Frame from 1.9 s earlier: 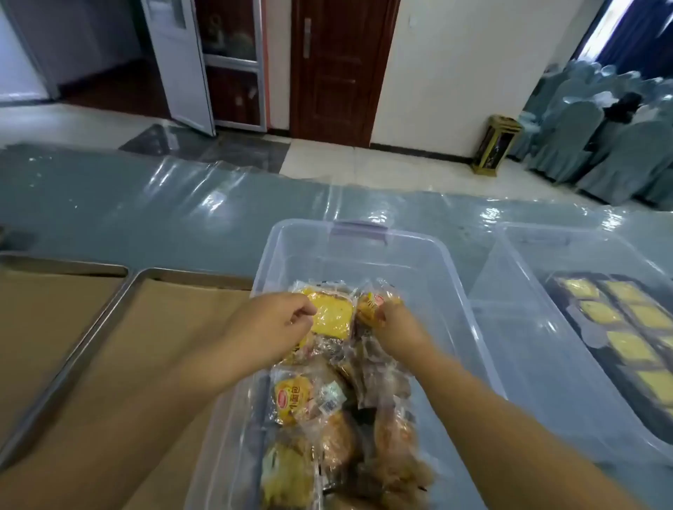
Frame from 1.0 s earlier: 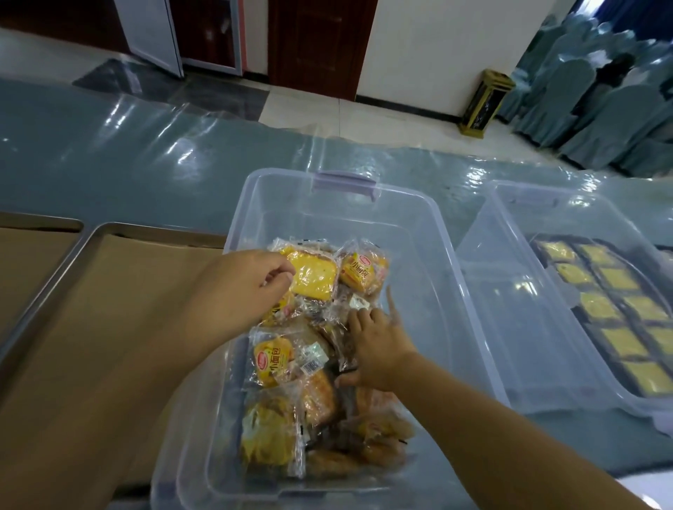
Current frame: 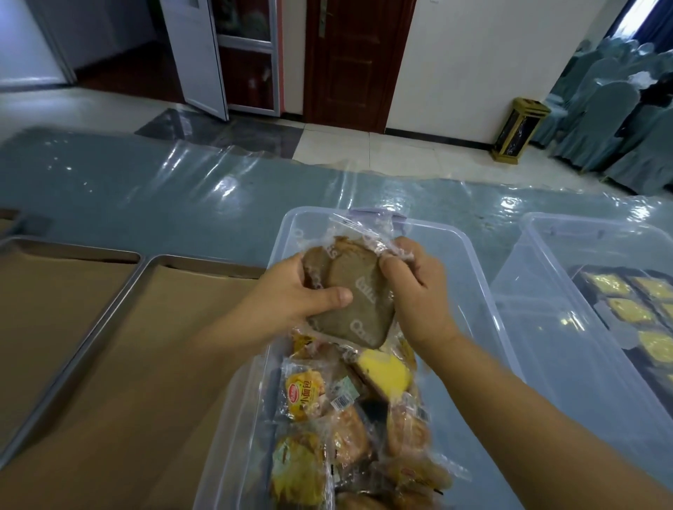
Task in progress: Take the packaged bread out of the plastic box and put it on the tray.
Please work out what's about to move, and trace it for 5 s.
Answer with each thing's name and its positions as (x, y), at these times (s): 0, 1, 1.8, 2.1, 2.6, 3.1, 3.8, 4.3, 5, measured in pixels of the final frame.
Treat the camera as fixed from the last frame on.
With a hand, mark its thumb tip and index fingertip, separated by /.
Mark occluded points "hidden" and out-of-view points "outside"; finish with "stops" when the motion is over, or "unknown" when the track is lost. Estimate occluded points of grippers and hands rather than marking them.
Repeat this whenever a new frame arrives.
brown bread slices in clear wrap: (352, 292) (250, 213) (279, 236) (335, 280) (223, 271) outside outside outside outside
yellow bread packet with label: (383, 372) (350, 308) (346, 305) (394, 267) (299, 231) outside outside outside outside
left hand: (356, 298)/(348, 267) (250, 213)/(234, 201) (273, 232)/(260, 226) (324, 273)/(322, 258) (217, 259)/(214, 242) outside outside outside (178, 296)/(189, 284)
right hand: (385, 255)/(382, 268) (352, 286)/(350, 287) (349, 299)/(365, 295) (382, 261)/(378, 265) (286, 237)/(280, 243) outside outside outside (228, 295)/(211, 298)

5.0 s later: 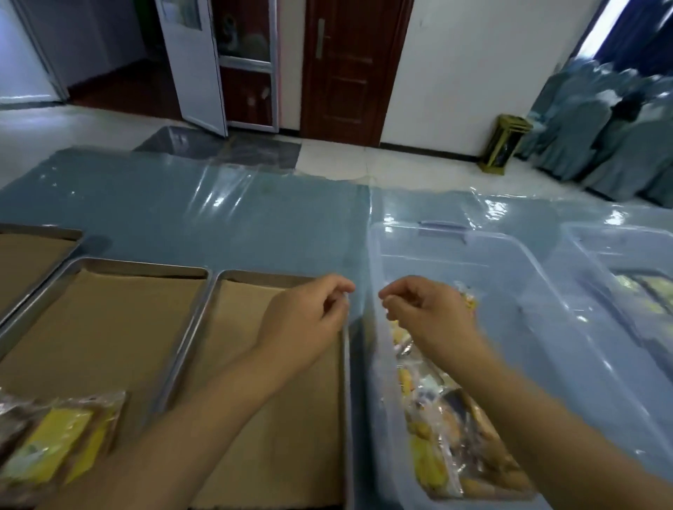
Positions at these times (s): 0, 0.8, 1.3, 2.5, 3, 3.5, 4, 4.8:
yellow bread packet: hidden (400, 306) (409, 310) (462, 290) (414, 254) (409, 257) (407, 259) (237, 268)
brown bread packet with label: hidden hidden hidden (465, 355) (411, 358) (406, 328) (418, 309) (308, 250)
left hand: (344, 300)/(355, 290) (407, 297)/(414, 305) (407, 297)/(414, 307) (467, 303)/(456, 294) (419, 262)/(405, 274) (414, 265)/(401, 279) (415, 267)/(398, 273) (235, 275)/(223, 276)
right hand: (385, 298)/(379, 301) (413, 318)/(412, 288) (413, 310)/(421, 311) (475, 293)/(475, 267) (423, 374)/(424, 369) (416, 331)/(424, 328) (428, 312)/(434, 309) (308, 241)/(334, 188)

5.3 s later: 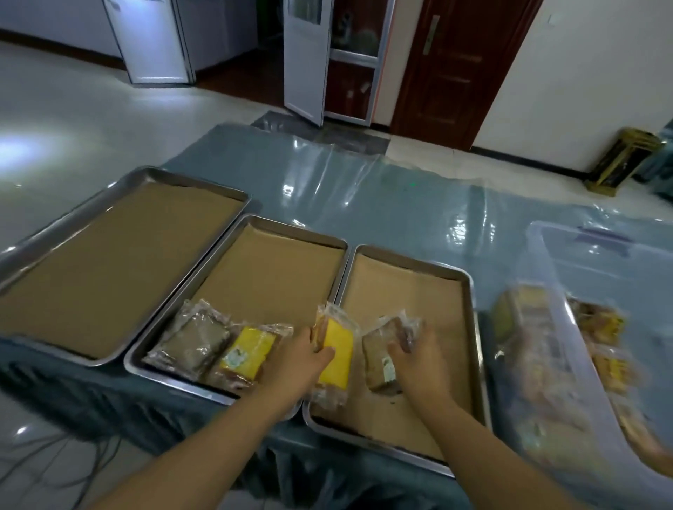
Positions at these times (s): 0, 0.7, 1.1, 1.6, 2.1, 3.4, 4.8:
yellow bread packet: (335, 352) (341, 376) (342, 367) stops
brown bread packet with label: (385, 358) (386, 403) (392, 402) stops
brown bread packet: hidden hidden hidden (604, 324) (553, 327) (642, 280) (593, 246)
yellow bread packet: (568, 303) (568, 303) (568, 303) (568, 303) (568, 303) (568, 303) (541, 313)
left hand: (333, 348)/(321, 352) (328, 367)/(322, 337) (418, 313)/(429, 309) (575, 278)/(588, 278) (587, 285)/(587, 283) (640, 291)/(609, 255) (593, 259)/(588, 245)
right hand: (391, 340)/(411, 322) (400, 392)/(411, 384) (460, 323)/(456, 311) (640, 309)/(631, 305) (572, 316)/(560, 306) (666, 280)/outside (536, 319)/(546, 318)

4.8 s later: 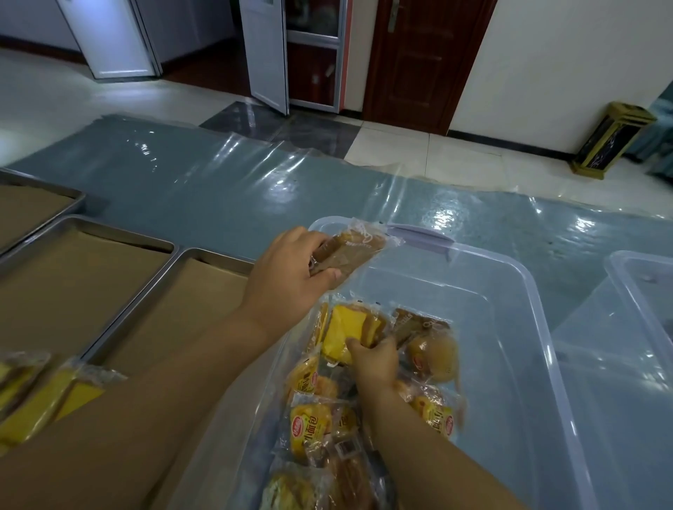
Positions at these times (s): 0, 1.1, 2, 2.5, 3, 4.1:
brown bread packet: (349, 250) outside outside outside outside hidden
yellow bread packet: (350, 332) outside (10, 302) (59, 310) (49, 309) (60, 311)
left hand: (337, 269)/(333, 250) outside outside outside outside (34, 479)/(61, 482)
right hand: (348, 339)/(367, 337) outside outside (32, 304)/(70, 289) (11, 307)/(27, 294) outside

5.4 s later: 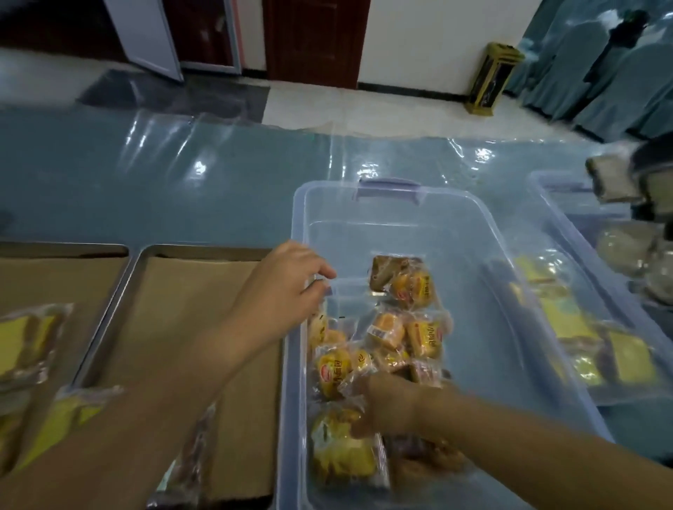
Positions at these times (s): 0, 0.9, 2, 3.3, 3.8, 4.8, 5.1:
marbled yellow bread packet: (344, 446) (355, 227) (327, 193) (292, 204) (190, 208) (152, 373) (156, 372)
brown and yellow bread packet: (389, 271) (389, 271) (367, 256) (345, 270) (283, 195) (192, 356) (179, 371)
left hand: (327, 278)/(334, 274) (356, 244)/(337, 242) (329, 205)/(316, 198) (300, 221)/(290, 213) (186, 233)/(177, 234) (126, 388)/(105, 354) (131, 386)/(142, 368)
right hand: (348, 430)/(346, 401) (435, 240)/(447, 216) (381, 257)/(390, 263) (352, 280)/(356, 270) (271, 222)/(298, 187) (182, 374)/(205, 359) (166, 381)/(190, 379)

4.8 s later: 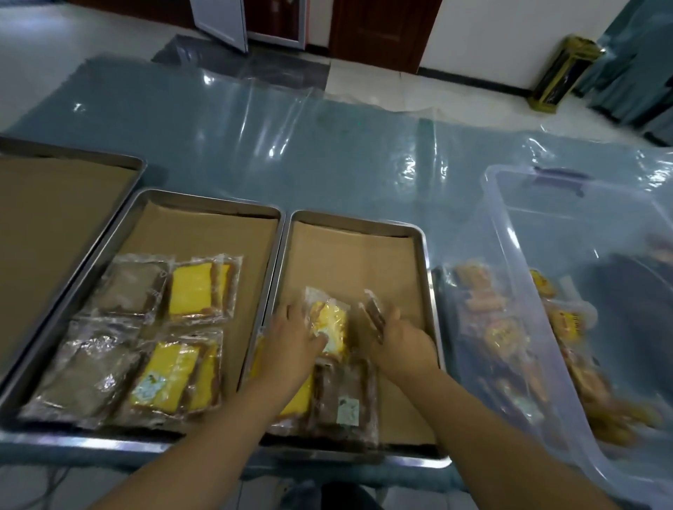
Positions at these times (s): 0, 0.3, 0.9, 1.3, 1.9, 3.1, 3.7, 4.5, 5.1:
brown and yellow bread packet: (372, 315) (362, 327) (387, 332) stops
small wrapped golden bun: hidden hidden hidden hidden (672, 329) (576, 317) (602, 288) (651, 250) (644, 249)
small wrapped golden bun: hidden hidden hidden (533, 313) (533, 313) (533, 313) (533, 313) (538, 308) (539, 287)
wrapped oblong bun: (587, 377) (587, 377) (587, 377) (587, 377) (595, 385) (588, 402) stops
left hand: (324, 335)/(300, 304) (326, 334)/(328, 320) (447, 271)/(461, 269) (550, 275)/(571, 277) (631, 330)/(615, 308) (584, 300)/(574, 292) (567, 291)/(568, 291) (559, 341)/(527, 286) (535, 290)/(529, 286)
right hand: (373, 329)/(387, 319) (361, 333)/(370, 335) (493, 264)/(491, 273) (628, 314)/(626, 316) (616, 372)/(621, 366) (579, 319)/(568, 303) (607, 277)/(611, 279) (647, 250)/(646, 246) (644, 249)/(641, 241)

